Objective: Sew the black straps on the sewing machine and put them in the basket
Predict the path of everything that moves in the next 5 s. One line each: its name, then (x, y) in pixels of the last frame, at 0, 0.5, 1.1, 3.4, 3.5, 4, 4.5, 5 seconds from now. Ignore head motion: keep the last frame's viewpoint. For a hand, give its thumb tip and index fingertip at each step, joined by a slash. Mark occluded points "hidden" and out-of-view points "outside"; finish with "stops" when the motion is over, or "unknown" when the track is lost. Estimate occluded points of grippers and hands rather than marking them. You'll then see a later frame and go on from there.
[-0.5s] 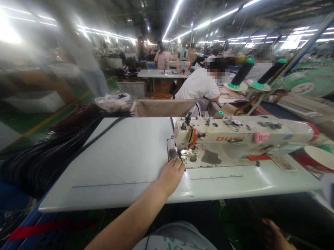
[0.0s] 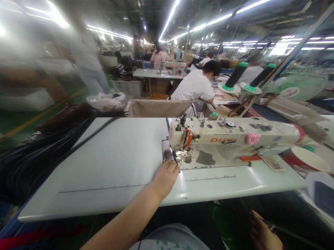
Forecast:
black strap: (168, 126) (168, 125) (168, 125) (172, 121) (171, 121) (158, 129) (142, 136) (132, 143)
black strap: (286, 230) (273, 203) (233, 200) (179, 167) (179, 167) (179, 166) (178, 173) (178, 173)
small thread snips: hidden (269, 223) (255, 208) (184, 181) (184, 180) (185, 178) (166, 170) (150, 169)
left hand: (176, 170)/(179, 169) (173, 167)/(178, 165) (174, 164)/(176, 160) (172, 142)/(175, 141) (172, 142)/(174, 141) (162, 135)/(162, 139) (148, 153)/(146, 153) (139, 167)/(137, 165)
right hand: (251, 211)/(255, 214) (246, 207)/(249, 208) (237, 194)/(233, 194) (181, 178)/(179, 168) (181, 177)/(178, 167) (183, 177)/(181, 168) (162, 169)/(159, 176) (149, 163)/(147, 172)

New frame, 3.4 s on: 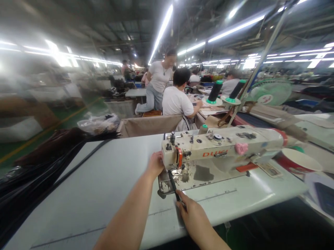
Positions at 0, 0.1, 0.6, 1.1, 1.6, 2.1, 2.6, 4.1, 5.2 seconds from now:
black strap: (164, 138) (163, 138) (151, 148) (133, 158) (123, 169) (118, 169) (108, 177) (100, 187) outside
black strap: (175, 189) (175, 189) (175, 188) (172, 198) (172, 198) (172, 198) (172, 198) (172, 198) (168, 180)
small thread snips: (183, 205) (183, 203) (183, 200) (161, 195) (143, 196) (137, 201) (121, 222) (161, 218) (180, 205)
left hand: (167, 160)/(170, 158) (166, 159)/(168, 158) (155, 153)/(156, 157) (140, 177)/(138, 177) (131, 196)/(129, 194) (121, 203)/(119, 200) (103, 228)/(103, 226) (77, 246)/(79, 241) outside
right hand: (179, 201)/(176, 189) (179, 200)/(175, 188) (181, 200)/(178, 189) (156, 195)/(155, 203) (141, 190)/(140, 200) (135, 195)/(135, 208) (119, 214)/(119, 231) (153, 213)/(154, 214) (179, 200)/(175, 187)

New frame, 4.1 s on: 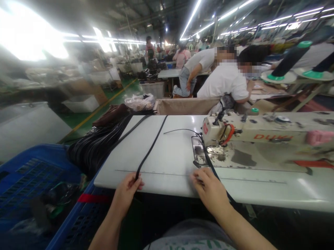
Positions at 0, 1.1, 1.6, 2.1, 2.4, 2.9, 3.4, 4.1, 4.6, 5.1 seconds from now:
black strap: (151, 147) (84, 164) hidden hidden hidden hidden hidden hidden hidden hidden
black strap: (213, 170) (207, 155) (207, 156) (207, 157) (208, 159) (211, 162) (212, 166) (207, 151) (205, 149) (202, 122)
small thread snips: (200, 181) (215, 179) (214, 180) (214, 181) (212, 183) (213, 183) (213, 184) (225, 183) stops
left hand: (143, 177)/(141, 176) (75, 174)/(78, 173) unknown
right hand: (193, 175)/(193, 177) (214, 175)/(210, 164) unknown

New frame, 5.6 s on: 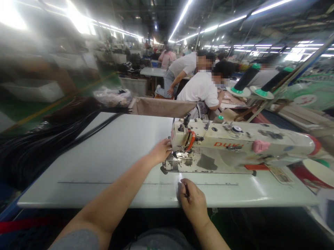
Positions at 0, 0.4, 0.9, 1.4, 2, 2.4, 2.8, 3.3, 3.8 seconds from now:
black strap: (173, 124) (173, 124) (160, 131) (155, 135) (157, 140) (159, 145) (153, 152) (159, 155) (138, 164)
left hand: (171, 150)/(175, 147) (174, 146)/(178, 142) (169, 153)/(171, 153) (169, 157)/(171, 157) (175, 164)/(175, 162) (178, 166)/(175, 163) (172, 174)/(176, 163) (174, 182)/(181, 167) (174, 175)/(180, 172)

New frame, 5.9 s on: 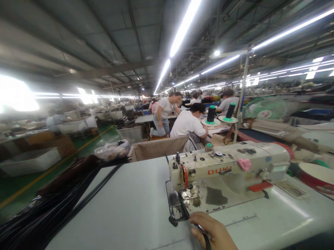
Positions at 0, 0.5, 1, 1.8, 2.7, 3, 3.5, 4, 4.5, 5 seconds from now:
black strap: (187, 214) (190, 224) (192, 227) (190, 248) outside outside (187, 230) (167, 167) stops
black strap: hidden hidden hidden outside outside outside outside outside outside (290, 235)
small thread snips: (201, 230) outside outside outside outside outside outside outside outside outside
right hand: (192, 228)/(187, 224) (199, 249)/(190, 245) unknown

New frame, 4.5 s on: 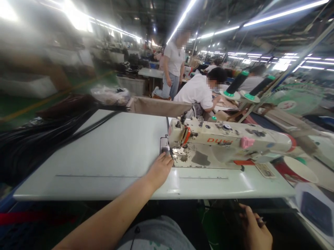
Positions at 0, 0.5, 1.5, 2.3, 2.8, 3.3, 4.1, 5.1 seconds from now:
black strap: (168, 124) (168, 124) hidden (170, 122) (171, 122) (161, 126) (138, 137) (123, 136)
black strap: (277, 215) (254, 197) (175, 176) (173, 164) (173, 163) (173, 159) (173, 164) (171, 151)
small thread snips: (260, 222) (251, 213) (181, 187) (178, 174) (178, 172) (178, 171) (153, 163) (172, 176)
right hand: (244, 205)/(243, 206) (237, 197)/(232, 200) (178, 184)/(174, 171) (175, 171)/(172, 163) (175, 170)/(172, 163) (174, 170)/(173, 164) (152, 156)/(149, 165) (176, 174)/(174, 163)

